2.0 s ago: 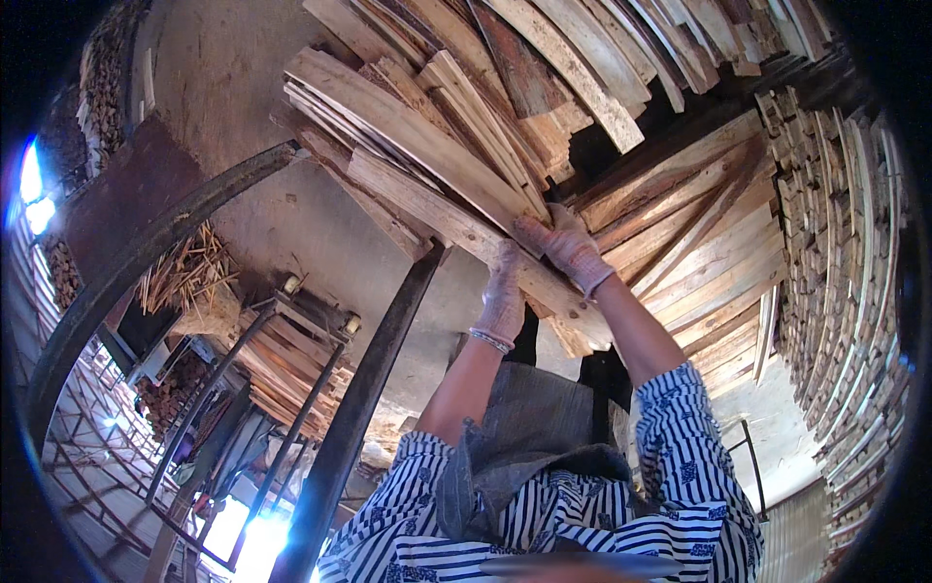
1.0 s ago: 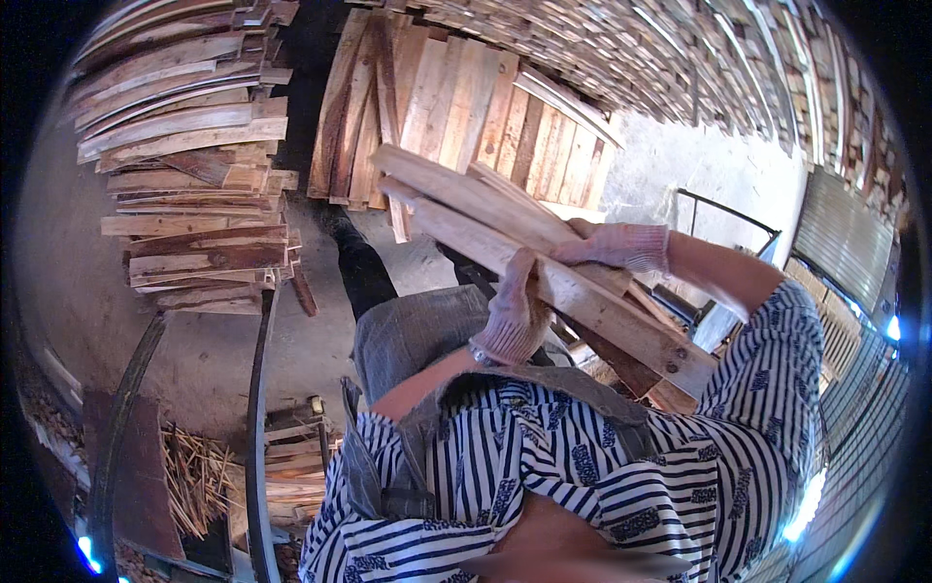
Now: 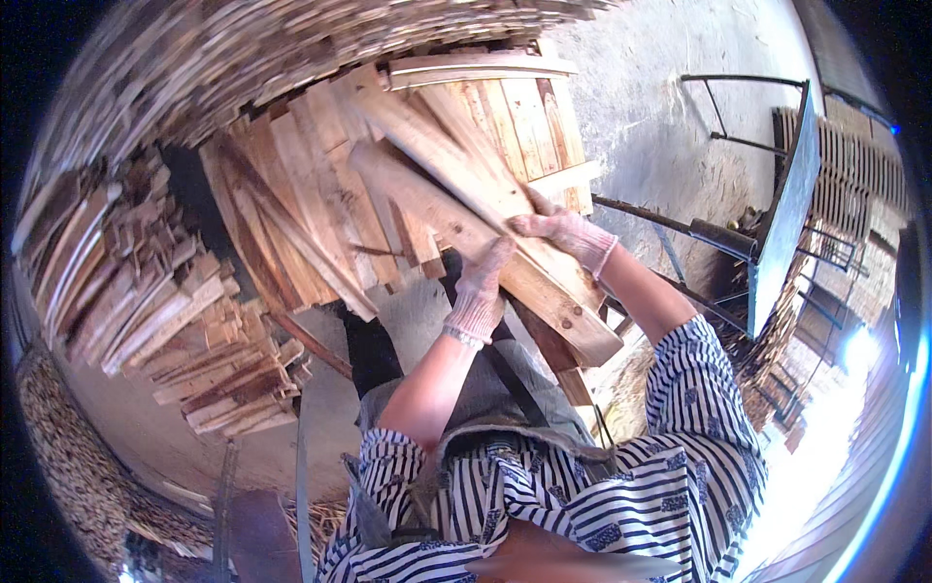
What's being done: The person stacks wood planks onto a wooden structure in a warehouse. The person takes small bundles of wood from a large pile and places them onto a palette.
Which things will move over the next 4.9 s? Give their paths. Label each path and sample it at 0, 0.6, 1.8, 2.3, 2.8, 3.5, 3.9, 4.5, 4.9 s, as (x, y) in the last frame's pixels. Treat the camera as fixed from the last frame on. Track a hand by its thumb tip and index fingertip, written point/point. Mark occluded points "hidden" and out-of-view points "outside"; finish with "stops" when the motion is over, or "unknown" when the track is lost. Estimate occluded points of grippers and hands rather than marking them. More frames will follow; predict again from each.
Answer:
bundle of wood planks: (473, 219) (495, 138) hidden hidden hidden hidden hidden hidden hidden
pale flat plank: hidden hidden (424, 131) (396, 139) (410, 150) stops
pale spacer slat: hidden (467, 55) (467, 55) (467, 55) (467, 55) (467, 55) (455, 69) (463, 58) (455, 61)
left hand: (505, 240)/(497, 228) (495, 153)/(478, 156) (364, 186)/(297, 175) (363, 189)/(298, 178) (365, 188)/(300, 178) (366, 192)/(301, 178) stops
right hand: (513, 222)/(515, 186) (516, 148)/(556, 127) (431, 171)/(453, 146) (392, 169)/(414, 146) (413, 159)/(423, 141) (426, 154)/(429, 143) (466, 68)/(465, 55) (467, 86)/(461, 54) (454, 74)/(451, 61)

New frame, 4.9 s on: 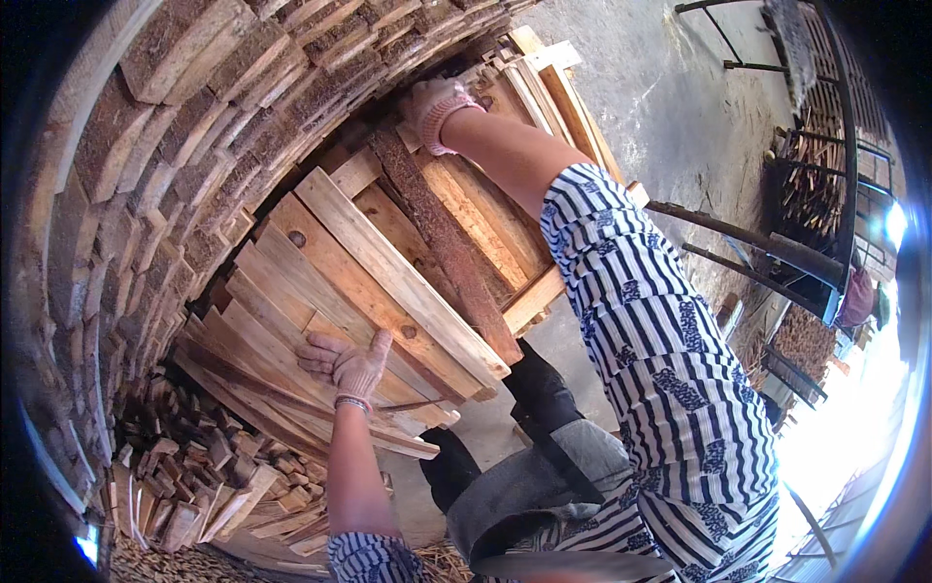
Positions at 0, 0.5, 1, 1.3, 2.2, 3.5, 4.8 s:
dark bark-covered plank: (449, 245) (449, 245) (427, 239) (434, 251) (390, 249) hidden hidden
pale spacer slat: (415, 128) (445, 108) (448, 130) stops
knotted tan plank: hidden hidden hidden (553, 211) (441, 273) (428, 267) (428, 267)
long orange-brown plank: hidden hidden hidden hidden (558, 217) (416, 373) (416, 332)
light wood plank: hidden hidden hidden hidden hidden (551, 200) (467, 255)
left hand: (386, 330)/(306, 337) (384, 327)/(306, 333) (380, 323)/(301, 331) (377, 325)/(299, 332) (364, 317)/(288, 326) (357, 331)/(296, 328) (355, 332)/(284, 335)
right hand: (427, 126)/(417, 106) (423, 135)/(406, 98) (424, 240)/(436, 203) (425, 259)/(433, 215) (434, 271)/(438, 236) (539, 241)/(559, 185) (579, 189)/(597, 149)

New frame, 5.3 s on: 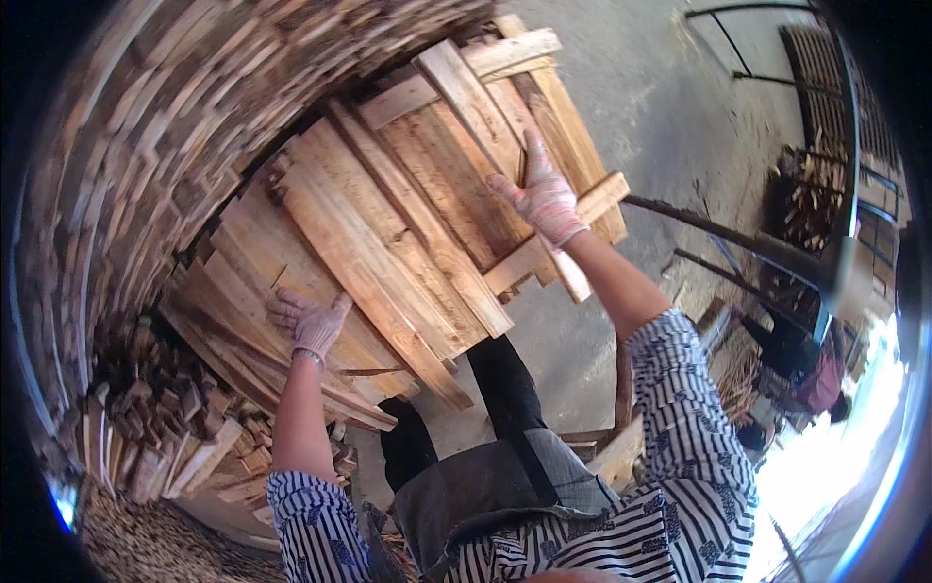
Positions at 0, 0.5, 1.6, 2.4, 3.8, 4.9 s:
bundle of wood planks: hidden (271, 484) (274, 500) (246, 516) (508, 469) hidden
left hand: (346, 294)/(278, 289) (366, 264)/(302, 252) (303, 501)/(306, 478) (272, 504)/(270, 479) (526, 383)/(514, 355) (398, 253)/(329, 269)
right hand: (494, 177)/(526, 136) (471, 145)/(502, 132) (324, 484)/(322, 453) (267, 502)/(263, 459) (447, 437)/(489, 338) (538, 166)/(539, 148)

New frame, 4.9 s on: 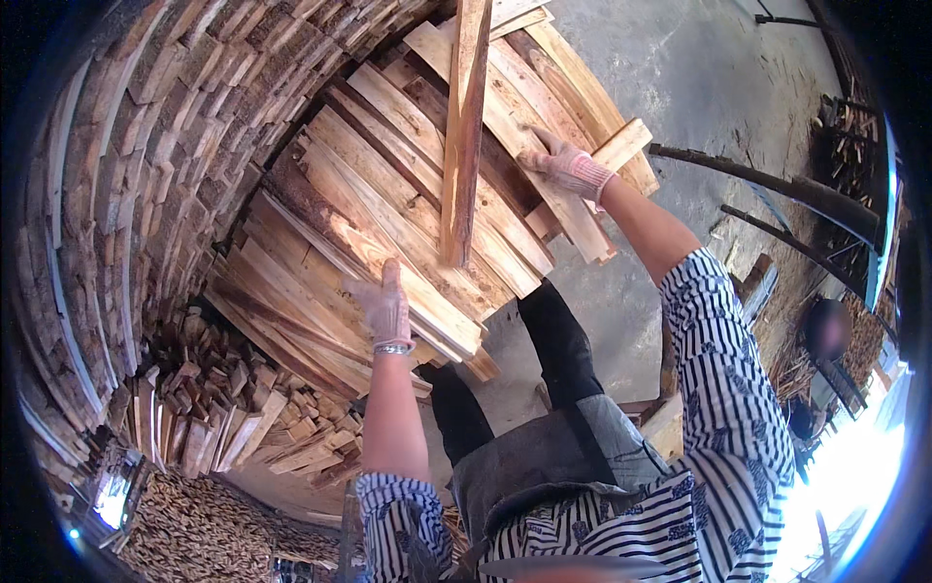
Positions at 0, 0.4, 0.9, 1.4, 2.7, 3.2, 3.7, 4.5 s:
narrow brown plank: (466, 124) (462, 115) (483, 133) (499, 118) (507, 117) hidden hidden hidden
left hand: (396, 256)/(344, 274) (396, 259)/(336, 277) (398, 258)/(341, 274) (402, 257)/(343, 274) (439, 260)/(361, 247) (446, 239)/(378, 221) (354, 419)/(350, 413) (313, 443)/(318, 418)
right hand: (520, 153)/(526, 130) (466, 140)/(502, 103) (473, 155)/(501, 96) (495, 107)/(517, 79) (538, 85)/(559, 61) (502, 132)/(516, 85) (422, 426)/(437, 405) (310, 400)/(316, 379)

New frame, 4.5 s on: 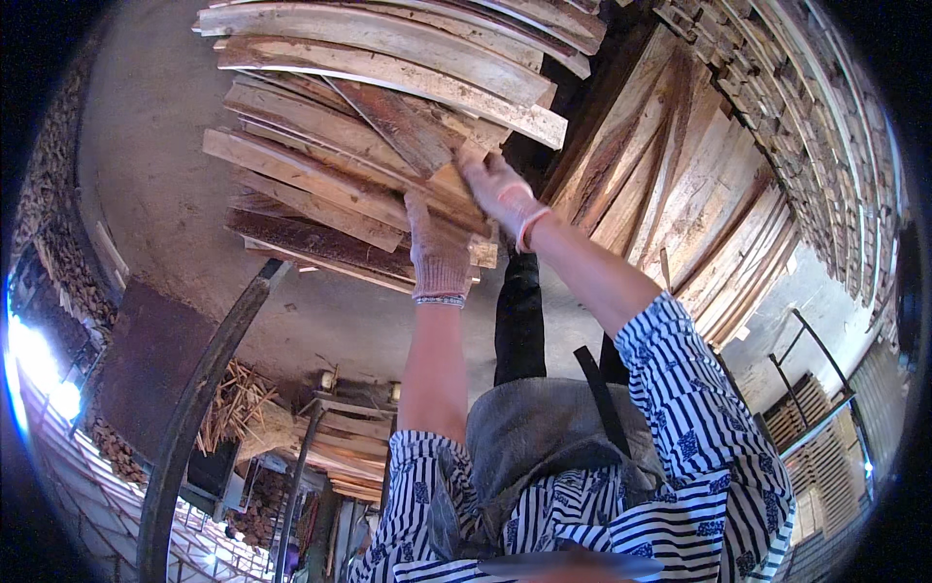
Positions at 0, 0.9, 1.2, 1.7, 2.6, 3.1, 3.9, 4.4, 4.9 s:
bundle of wood planks: (357, 153) (399, 197) (422, 220) (540, 314) (719, 394) (760, 311) (755, 283) hidden hidden
left hand: (408, 198)/(432, 181) (418, 248)/(447, 233) (437, 272)/(464, 253) (512, 326)/(533, 310) (710, 355)/(698, 347) (737, 318)/(725, 296) (702, 266)/(706, 223) stops
right hand: (476, 162)/(489, 154) (472, 198)/(483, 202) (491, 244)/(498, 238) (549, 335)/(542, 275) (711, 351)/(689, 339) (748, 322)/(738, 299) (766, 297)/(762, 287) (770, 282)/(765, 278) (772, 279)/(780, 273)

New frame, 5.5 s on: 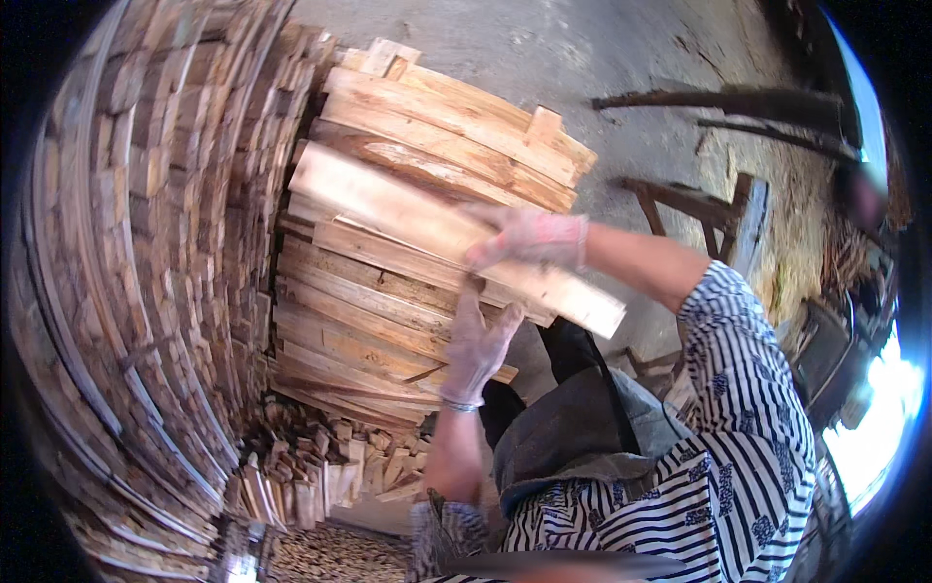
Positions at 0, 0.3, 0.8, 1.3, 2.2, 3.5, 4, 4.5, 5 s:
long orange-brown plank: hidden (381, 326) (381, 326) (379, 332) (372, 410) (292, 337) (292, 322) (281, 308) (278, 310)
wide pale plank: (459, 238) (480, 77) (461, 80) (440, 120) (440, 120) hidden hidden hidden hidden
short whitish plank: hidden hidden hidden (436, 202) (434, 231) (432, 214) (423, 232) (337, 184) (328, 180)
tan wood plank: (428, 265) (428, 265) (428, 265) (428, 265) (431, 256) (447, 306) stops
left hand: (504, 303)/(447, 275) (413, 307)/(362, 333) (423, 301)/(370, 329) (426, 293)/(371, 323) (375, 373)/(358, 396) (305, 320)/(290, 308) (306, 322)/(294, 304) (298, 318)/(272, 309) (295, 323)/(267, 311)
right hand: (465, 261)/(457, 209) (472, 91)/(470, 65) (458, 104)/(457, 48) (454, 239)/(458, 178) (441, 256)/(443, 213) (464, 211)/(434, 193) (428, 220)/(415, 213) (326, 181)/(324, 169) (340, 185)/(308, 170)

